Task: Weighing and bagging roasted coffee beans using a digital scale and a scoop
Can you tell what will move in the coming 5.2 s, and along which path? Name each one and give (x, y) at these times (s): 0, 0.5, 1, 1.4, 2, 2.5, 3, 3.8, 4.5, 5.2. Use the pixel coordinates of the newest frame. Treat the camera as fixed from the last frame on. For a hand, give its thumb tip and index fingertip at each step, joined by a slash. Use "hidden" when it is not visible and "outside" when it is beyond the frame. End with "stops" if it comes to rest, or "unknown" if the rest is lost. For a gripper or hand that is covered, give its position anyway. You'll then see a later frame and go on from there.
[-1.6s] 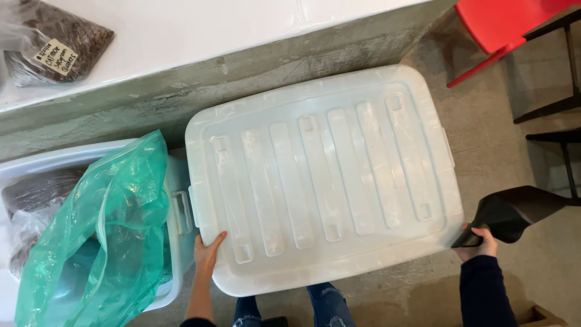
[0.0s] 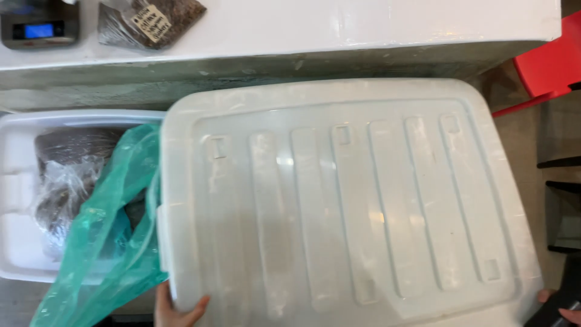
white plastic bin lid: (345, 211) (126, 211) (142, 210) (166, 198) (136, 211) (145, 193) (146, 190) (99, 187) (112, 184) (112, 184)
black plastic scoop: hidden (374, 255) (318, 247) (223, 214) (172, 209) (114, 194) stops
large green plastic bag: hidden (316, 183) (316, 183) (316, 183) (316, 183) (316, 183) (316, 183) (315, 182) (311, 170) (311, 170)

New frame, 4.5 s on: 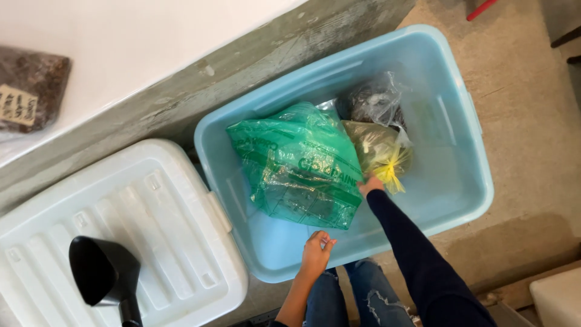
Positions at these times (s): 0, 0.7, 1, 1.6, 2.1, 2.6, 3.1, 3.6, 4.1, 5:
loose clear bag holding bagged beans: (376, 102) (373, 98) (373, 105) (349, 173) (369, 176) (314, 188) (308, 189) (308, 188) (308, 186) (301, 203)
left hand: (334, 241)/(329, 243) (363, 186)/(361, 187) (370, 143)/(365, 151) (323, 200)/(314, 198) (378, 207)/(377, 204) (323, 198)/(315, 209) (292, 199)/(291, 208) (282, 212)/(283, 217) (296, 213)/(297, 217) (290, 215)/(292, 216)
right hand: (356, 182)/(365, 175) (388, 111)/(394, 116) (380, 137)/(377, 139) (348, 234)/(349, 233) (377, 212)/(388, 182) (333, 223)/(329, 199) (365, 187)/(361, 186) (304, 192)/(300, 191) (312, 216)/(308, 209) (381, 125)/(385, 107)

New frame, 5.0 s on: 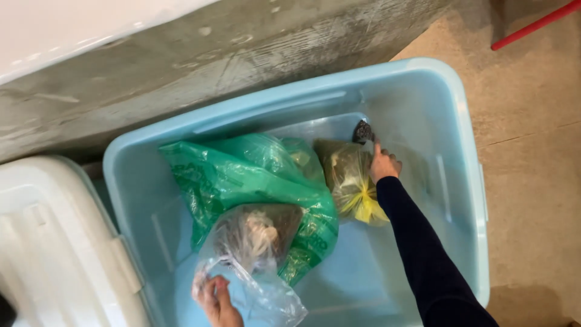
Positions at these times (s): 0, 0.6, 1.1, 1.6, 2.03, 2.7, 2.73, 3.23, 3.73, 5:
large green plastic bag: (254, 186) (254, 186) (254, 186) (254, 186) (257, 199) (253, 202) (254, 201) (243, 212) (217, 231) (185, 297)
loose clear bag holding bagged beans: (254, 247) (283, 237) (365, 176) (370, 124) stops
small packet of dark beans: (363, 133) (385, 149) (382, 233) (385, 226) (399, 186) (372, 116) stops
left hand: (223, 282)/(227, 281) (238, 292)/(253, 291) (358, 196)/(363, 189) (357, 205)/(357, 196) (282, 265)/(289, 257) (260, 262)/(264, 259) (259, 261)/(262, 258) (237, 251)/(233, 252) (196, 279)/(204, 289) outside
right hand: (369, 160)/(378, 139) (408, 183)/(404, 184) (416, 255)/(412, 251) (410, 253)/(407, 253) (472, 209)/(463, 214) (304, 178)/(307, 160) (301, 182)/(304, 159) (261, 260)/(257, 255) (202, 297)/(208, 269) outside/(203, 323)

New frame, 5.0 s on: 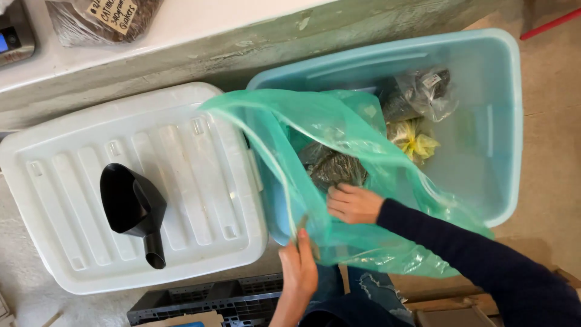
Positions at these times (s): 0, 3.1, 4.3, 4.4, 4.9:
large green plastic bag: (340, 173) (400, 200) (315, 146) stops
coffee bean bag with blue label: (338, 171) (335, 168) (507, 210) (463, 207) (326, 222)
left hand: (304, 235)/(308, 228) (317, 282)/(307, 273) (392, 220)/(429, 180) (400, 219)/(393, 185) (285, 254)/(285, 226)
right hand: (336, 204)/(335, 202) (355, 170)/(357, 175) outside outside (414, 152)/(417, 178)

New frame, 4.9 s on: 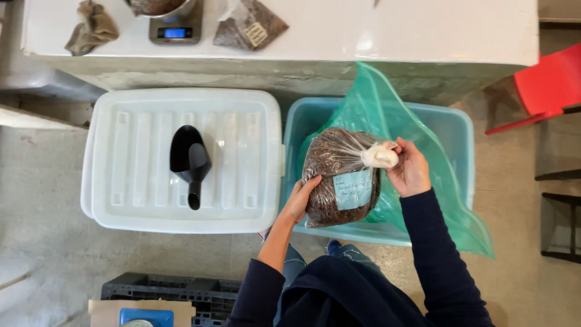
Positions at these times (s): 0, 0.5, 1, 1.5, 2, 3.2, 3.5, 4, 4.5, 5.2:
coffee bean bag with blue label: (343, 177) (244, 149) (233, 129) (228, 124) (236, 125) (214, 113) (209, 114) (197, 106) (197, 114) (191, 110)
unlabeled clear bag of coffee beans: (156, 6) (156, 6) (156, 6) (156, 6) (156, 6) (156, 6) (156, 6) (156, 6) (156, 6) outside
left hand: (324, 173)/(318, 174) (226, 140)/(226, 152) (220, 136)/(218, 141) (239, 133)/(238, 125) (235, 138)/(234, 137) (209, 126)/(212, 122) (212, 138)/(210, 132) (200, 125)/(205, 120) (178, 119)/(176, 113) (142, 15)/(139, 13)
right hand: (401, 140)/(401, 152) (294, 132)/(291, 140) (257, 121)/(255, 127) (245, 127)/(247, 122) (249, 140)/(254, 142) (222, 126)/(228, 115) (214, 124)/(224, 121) (229, 113)/(231, 109) (223, 131)/(218, 120) outside

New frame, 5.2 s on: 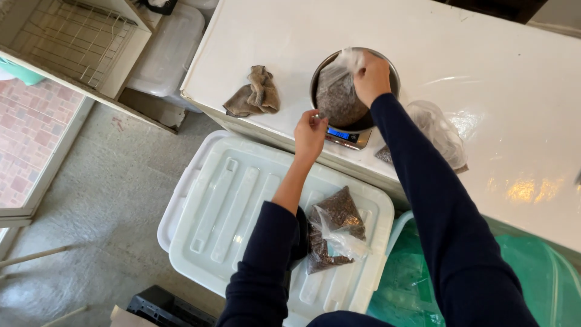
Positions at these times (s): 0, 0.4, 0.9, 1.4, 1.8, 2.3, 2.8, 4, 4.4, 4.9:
unlabeled clear bag of coffee beans: (342, 91) (340, 81) (341, 62) (343, 85) (343, 98) (347, 101) (346, 100) (344, 97) (336, 94) (333, 91)
left hand: (325, 119)/(319, 112) (323, 112)/(315, 109) (302, 95)/(304, 94) (350, 38)/(348, 47) (358, 51)/(351, 57) (332, 102)/(333, 84) (320, 101)/(317, 89) (337, 93)/(340, 84) (341, 82)/(338, 79) (340, 90)/(324, 52)
right hand: (364, 69)/(361, 70) (356, 48)/(353, 51) (387, 20)/(374, 17) (377, 79)/(374, 91) (367, 98)/(368, 77) (366, 84)/(365, 70) (356, 56)/(355, 67) (349, 122)/(350, 68) (337, 110)/(340, 97) (339, 88)/(324, 71)

